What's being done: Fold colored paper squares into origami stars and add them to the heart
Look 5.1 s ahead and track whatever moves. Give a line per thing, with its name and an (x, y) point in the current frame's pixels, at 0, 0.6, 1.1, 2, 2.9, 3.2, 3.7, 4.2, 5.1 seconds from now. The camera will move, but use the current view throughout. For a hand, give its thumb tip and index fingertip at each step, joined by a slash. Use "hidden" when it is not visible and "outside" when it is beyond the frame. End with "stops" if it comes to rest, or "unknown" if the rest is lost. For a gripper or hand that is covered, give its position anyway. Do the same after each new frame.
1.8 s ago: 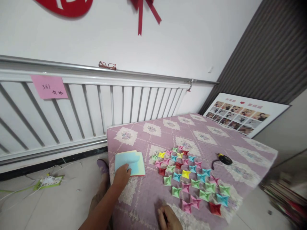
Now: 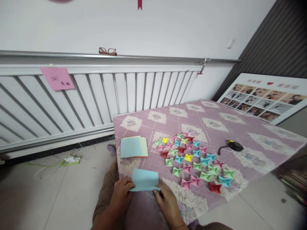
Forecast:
left hand: (130, 190)/(135, 187) (131, 182)/(130, 188) (132, 180)/(129, 184) (132, 178)/(129, 182) stops
right hand: (157, 190)/(154, 187) (155, 184)/(155, 178) (154, 179)/(157, 173) (154, 177)/(156, 173) (155, 178)/(156, 173) (155, 178)/(156, 174) (154, 178)/(156, 177) stops

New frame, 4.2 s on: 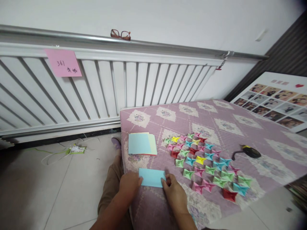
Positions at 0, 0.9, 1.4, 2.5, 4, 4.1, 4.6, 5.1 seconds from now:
left hand: (141, 177)/(137, 179) (141, 177)/(137, 179) (140, 178)/(137, 178) (151, 188)/(152, 185) (135, 191)/(140, 184) (136, 192)/(142, 183) (134, 189)/(139, 185) (133, 190)/(139, 186)
right hand: (164, 179)/(165, 177) (164, 179)/(165, 178) (164, 179)/(165, 179) (157, 192)/(154, 184) (138, 201)/(139, 177) (133, 199)/(135, 175) (156, 192)/(160, 172) unknown

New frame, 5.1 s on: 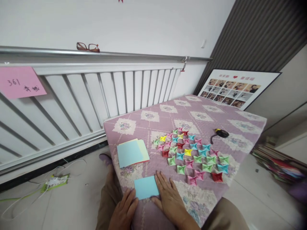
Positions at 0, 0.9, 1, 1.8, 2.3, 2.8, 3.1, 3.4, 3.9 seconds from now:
light blue paper square: (146, 188) (145, 185) (145, 185) (151, 189) (152, 194) (159, 212) (165, 218) (163, 216) (164, 207)
left hand: (131, 208)/(138, 200) (172, 219)/(162, 185) (167, 217)/(157, 185) (138, 199)/(143, 185) (143, 208)/(144, 204) (143, 218)/(143, 204) (163, 226)/(159, 203) (161, 222)/(161, 214) (163, 223)/(165, 220)

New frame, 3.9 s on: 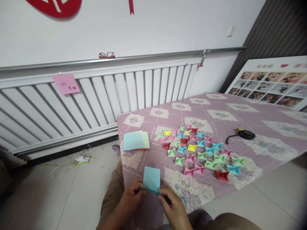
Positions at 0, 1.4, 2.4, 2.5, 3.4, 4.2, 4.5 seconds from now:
light blue paper square: (152, 181) (152, 185) (154, 187) stops
left hand: (147, 190)/(150, 190) (147, 188)/(145, 192) (147, 191)/(145, 194) stops
right hand: (160, 195)/(157, 195) (160, 188)/(164, 199) (160, 180)/(161, 188) (160, 179)/(161, 188) (160, 179)/(161, 187) (159, 180)/(162, 186) (159, 179)/(159, 180)

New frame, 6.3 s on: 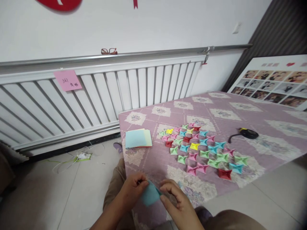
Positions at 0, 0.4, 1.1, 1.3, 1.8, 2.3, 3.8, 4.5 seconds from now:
left hand: (147, 182)/(146, 186) (144, 184)/(144, 188) (142, 184)/(141, 189) (142, 183)/(141, 188) (142, 183)/(142, 187) (143, 181)/(142, 187) (143, 181)/(143, 186) (141, 181)/(140, 187)
right hand: (161, 195)/(160, 193) (157, 198)/(156, 194) (155, 193)/(156, 202) (154, 191)/(155, 197) (154, 188)/(157, 190) (154, 186)/(153, 192) (157, 185)/(156, 192) (157, 184)/(157, 191)

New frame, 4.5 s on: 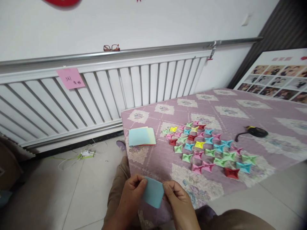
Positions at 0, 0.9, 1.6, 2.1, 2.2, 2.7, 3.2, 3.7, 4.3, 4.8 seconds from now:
light blue paper square: (153, 192) (150, 188) (148, 184) (147, 184) (148, 185) (158, 183) (158, 193) (157, 197) (158, 193) (161, 189)
left hand: (147, 179)/(145, 185) (142, 176)/(141, 182) (140, 174)/(138, 179) (139, 173)/(137, 179) (141, 175)/(139, 181) (154, 184)/(151, 189) (149, 192)/(150, 198) (151, 190)/(150, 193) (157, 196)/(157, 195) (161, 200)/(162, 200)
right hand: (163, 183)/(163, 190) (156, 185)/(157, 193) (155, 188)/(157, 198) (153, 192)/(154, 198) (154, 189)/(155, 192) (162, 185)/(162, 190) (164, 186)/(163, 182) (163, 189)/(163, 193) (169, 184)/(167, 190) (173, 182)/(170, 187)

